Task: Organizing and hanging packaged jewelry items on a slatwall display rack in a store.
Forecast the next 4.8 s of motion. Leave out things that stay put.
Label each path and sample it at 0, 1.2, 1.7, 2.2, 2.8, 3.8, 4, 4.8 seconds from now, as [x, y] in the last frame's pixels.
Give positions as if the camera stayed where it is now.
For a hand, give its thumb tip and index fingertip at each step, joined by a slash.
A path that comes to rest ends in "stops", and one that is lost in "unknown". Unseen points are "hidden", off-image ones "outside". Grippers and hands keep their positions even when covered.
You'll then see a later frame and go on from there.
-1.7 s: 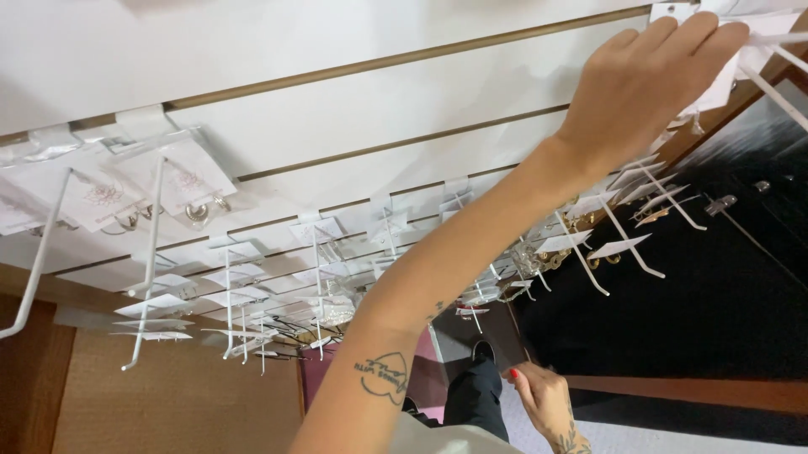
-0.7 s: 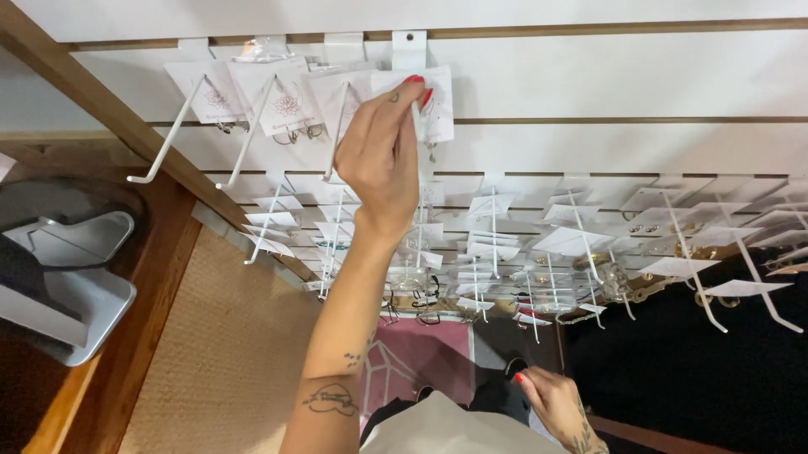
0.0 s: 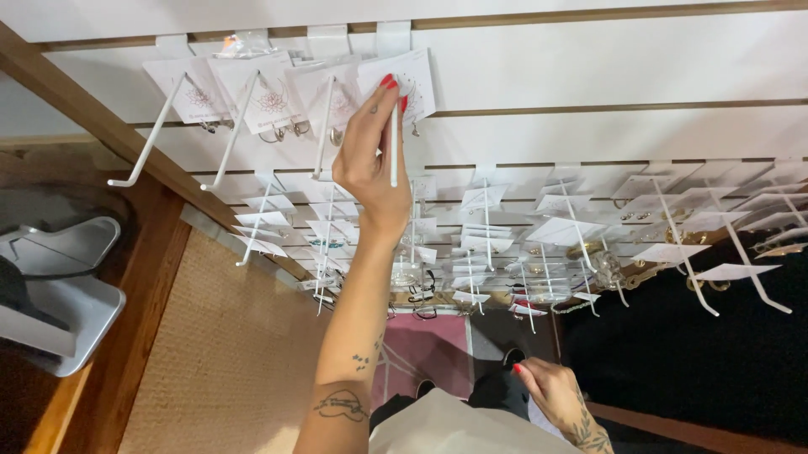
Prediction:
long white peg hook with jewelry cards: outside outside outside outside [482, 103] [459, 82] [449, 86] [446, 84]
left hand: [397, 108]/[393, 90] outside outside outside [480, 112]/[486, 104] [448, 99]/[454, 85] [444, 111]/[450, 99] outside
right hand: [518, 367]/[520, 375] [624, 356]/[614, 367] [648, 343]/[637, 354] [633, 333]/[624, 349] [585, 329]/[580, 344] [572, 327]/[565, 341] [576, 330]/[570, 345] [623, 333]/[615, 348]

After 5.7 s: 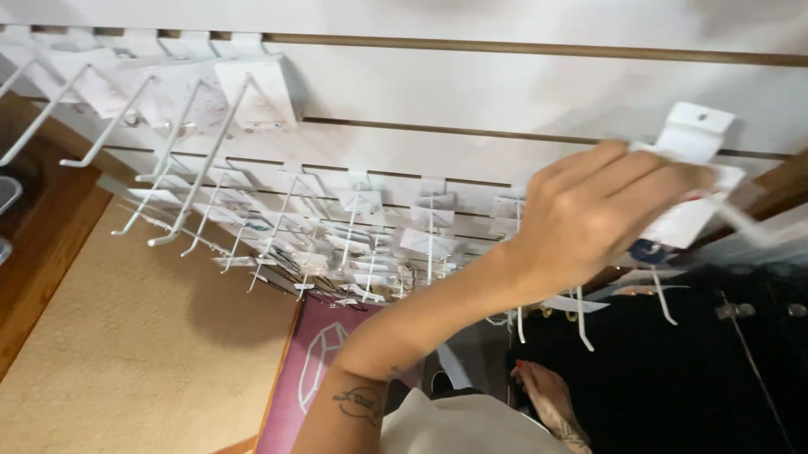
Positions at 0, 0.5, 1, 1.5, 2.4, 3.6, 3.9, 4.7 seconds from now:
white peg hook with dark blue earring cards: [684, 195] [323, 126] [302, 108] [313, 102] [323, 104] [290, 100] [276, 94] [506, 220]
left hand: [675, 186]/[699, 175] [315, 120]/[308, 112] [273, 92]/[279, 96] [293, 94]/[283, 84] [346, 301]/[353, 290] [236, 356]/[242, 346] [248, 346]/[256, 337] [292, 327]/[302, 319]
right hand: [522, 362]/[512, 378] [490, 355]/[490, 372] [499, 358]/[496, 374] [495, 357]/[494, 372] [474, 354]/[464, 372] [282, 112]/[277, 111] [277, 95]/[270, 101] [560, 213]/[567, 216]

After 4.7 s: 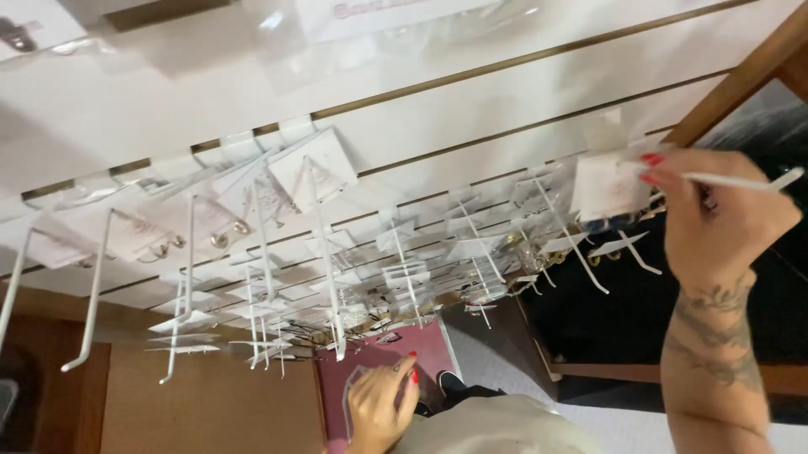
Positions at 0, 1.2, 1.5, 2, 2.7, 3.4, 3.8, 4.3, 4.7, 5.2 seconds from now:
long white peg hook with jewelry cards: [313, 172] [313, 172] [313, 172] [313, 172] [311, 176] [489, 188] [678, 103] [687, 73] [672, 73] [617, 96]
white peg hook with dark blue earring cards: [611, 184] [745, 54] [717, 57] [711, 64] stops
left hand: [407, 373]/[413, 361] [425, 360]/[428, 352] [418, 357]/[422, 348] [398, 359]/[401, 349] [378, 391]/[380, 378] [397, 375]/[401, 365] [414, 363]/[418, 354] [410, 366]/[415, 357] [412, 365]/[414, 358] [400, 378]/[401, 368]
right hand: [662, 160]/[656, 161] outside [778, 61]/[777, 58] [540, 220]/[549, 215] [321, 179]/[303, 187] [528, 171]/[521, 178] [728, 79]/[728, 76] [739, 60]/[731, 52] [708, 96]/[715, 76] [454, 291]/[457, 268]

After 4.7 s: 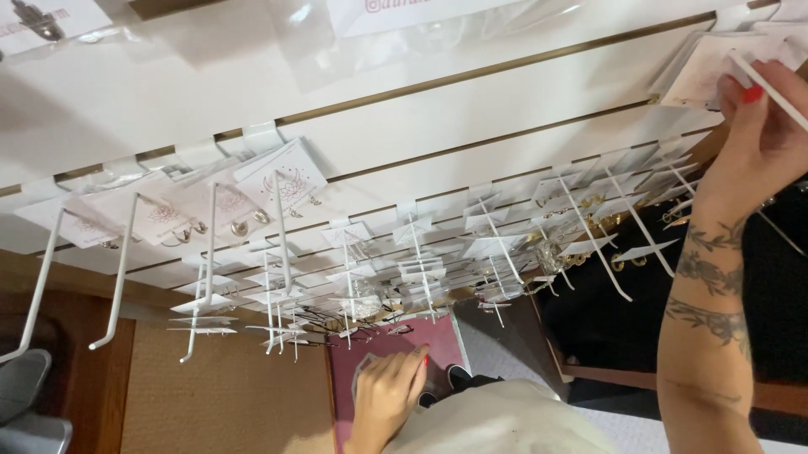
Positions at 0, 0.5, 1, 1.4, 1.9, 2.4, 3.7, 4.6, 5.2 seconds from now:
white peg hook with small earring cards: [283, 182] [283, 182] [274, 182] [259, 192] [417, 212] [671, 105] [637, 99] stops
white peg hook with silver hoop earring packets: [222, 199] [222, 199] [222, 199] [222, 199] [222, 199] [222, 199] [222, 199] [226, 229] [602, 162]
left hand: [421, 358]/[423, 351] [409, 370]/[411, 361] [378, 405]/[380, 392] [375, 405]/[375, 394] [390, 380]/[392, 371] [429, 356]/[434, 349] [415, 373]/[415, 369] [395, 399]/[397, 392] [428, 373]/[427, 368]
right hand: [755, 95]/[765, 73] [467, 289]/[472, 265] [284, 197]/[258, 196] [275, 173]/[251, 183] [474, 188]/[472, 195] [730, 84]/[740, 82] [530, 198]/[524, 192] [234, 193]/[212, 210] [665, 140]/[667, 142]

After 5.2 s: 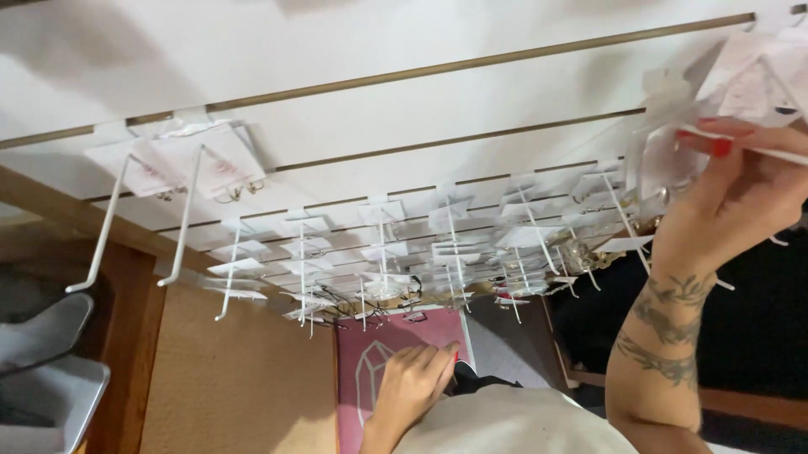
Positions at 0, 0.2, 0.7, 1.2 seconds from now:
white peg hook with silver hoop earring packets: [667, 151] [701, 124] [696, 92] [690, 92]
right hand: [738, 131]/[744, 132] [782, 104]/[784, 96] [769, 72]/[773, 61] [713, 151]/[770, 141]

